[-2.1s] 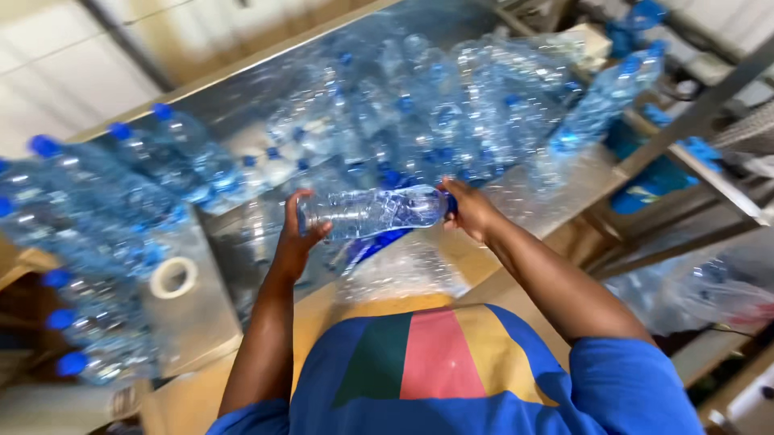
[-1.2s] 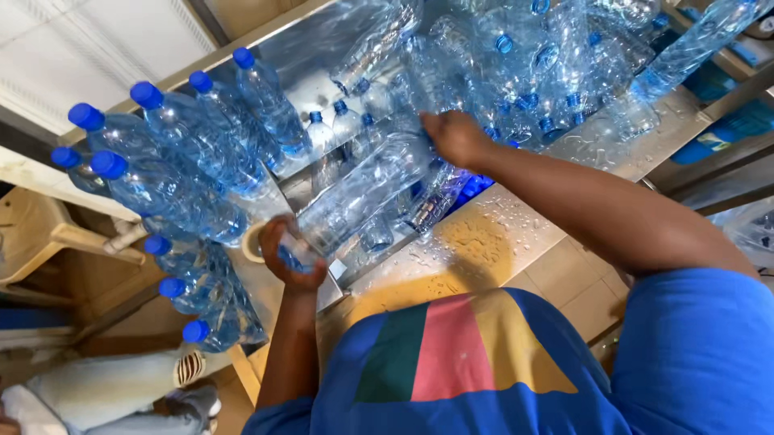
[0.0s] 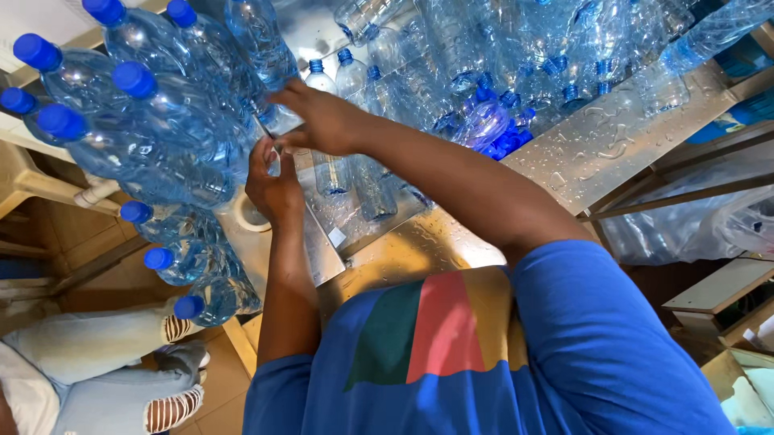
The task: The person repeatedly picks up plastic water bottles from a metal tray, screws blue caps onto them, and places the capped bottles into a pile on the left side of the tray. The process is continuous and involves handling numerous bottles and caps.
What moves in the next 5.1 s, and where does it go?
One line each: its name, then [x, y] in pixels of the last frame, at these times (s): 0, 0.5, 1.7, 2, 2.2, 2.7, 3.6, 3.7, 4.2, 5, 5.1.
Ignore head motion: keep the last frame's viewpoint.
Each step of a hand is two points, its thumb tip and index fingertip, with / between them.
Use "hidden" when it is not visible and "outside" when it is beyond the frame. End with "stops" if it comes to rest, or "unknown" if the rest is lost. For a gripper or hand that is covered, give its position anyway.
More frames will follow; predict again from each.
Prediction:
filled clear water bottle: [714, 36] [714, 36] [714, 36] [714, 36] [714, 36] [726, 18] [604, 112] [545, 125] [415, 183] [353, 205] [319, 239]
blue bottle cap: hidden hidden [500, 177] [511, 162] [586, 145] hidden hidden hidden [506, 118] [378, 180] [301, 227]
left hand: [284, 152]/[266, 136] [316, 155]/[289, 139] [488, 196]/[488, 183] [533, 174]/[537, 161] [602, 155]/[593, 134] [554, 126]/[529, 105] [513, 111]/[534, 130] [479, 135]/[483, 142] [362, 204]/[356, 194] [373, 239]/[314, 210] [355, 227]/[281, 217]
right hand: [269, 149]/[253, 98] [489, 142]/[492, 129] [568, 147]/[562, 139] [576, 158]/[572, 142] [598, 130]/[575, 120] outside outside/[767, 34] [683, 62]/[658, 59] [519, 117]/[508, 125] [362, 195]/[391, 191] [300, 256]/[318, 223]

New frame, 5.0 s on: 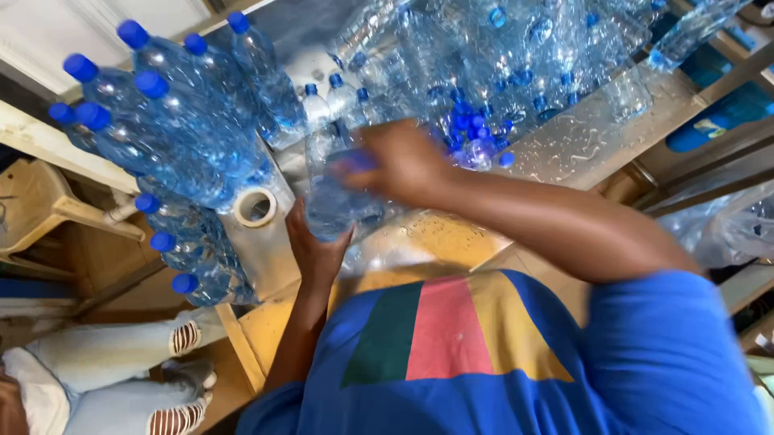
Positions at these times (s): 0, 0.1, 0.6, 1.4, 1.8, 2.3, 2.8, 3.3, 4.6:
filled clear water bottle: [336, 196] [303, 223] [170, 226] [177, 235] [190, 242] [197, 240] [204, 238] [210, 236] [210, 236]
filled clear water bottle: [692, 33] [692, 33] [692, 33] [692, 33] [692, 33] [682, 33] [669, 45] [532, 123] [359, 209]
blue bottle cap: [351, 164] [281, 198] [105, 216] [113, 214] hidden hidden hidden hidden [124, 205]
left hand: [358, 232]/[302, 200] [341, 220]/[273, 207] [218, 196]/[147, 260] [219, 213]/[140, 268] [231, 221]/[165, 273] [379, 158]/[346, 163] [443, 137]/[422, 130] [474, 119]/[502, 136] [348, 264]/[295, 236]
right hand: [334, 173]/[362, 174] [277, 219]/[293, 193] [531, 131]/[540, 127] [499, 156]/[497, 148] [559, 133]/[559, 135] outside outside [670, 27]/[647, 35] [417, 148]/[427, 172]

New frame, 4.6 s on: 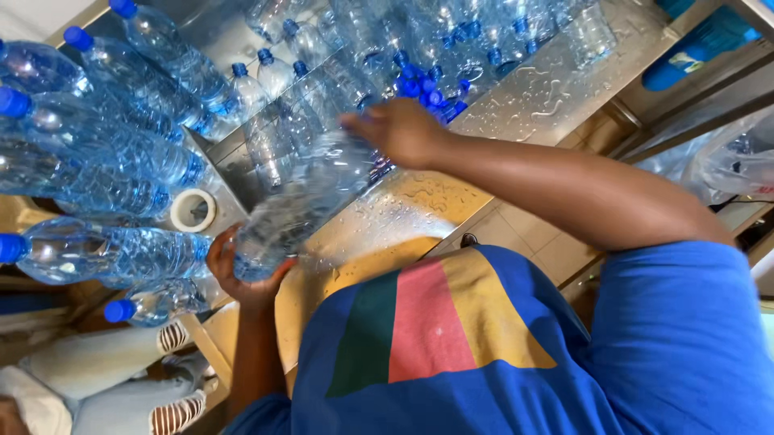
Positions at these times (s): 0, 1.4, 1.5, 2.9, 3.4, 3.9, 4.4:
filled clear water bottle: [302, 203] [177, 228] [177, 228] hidden hidden hidden hidden
empty clear plastic bottle: hidden [394, 150] [422, 154] outside outside outside outside
left hand: [297, 263]/[230, 245] [324, 177]/[331, 155] [379, 134]/[392, 116] outside outside outside outside
right hand: [348, 132]/[367, 155] [412, 166]/[379, 147] [424, 141]/[403, 136] outside outside outside outside

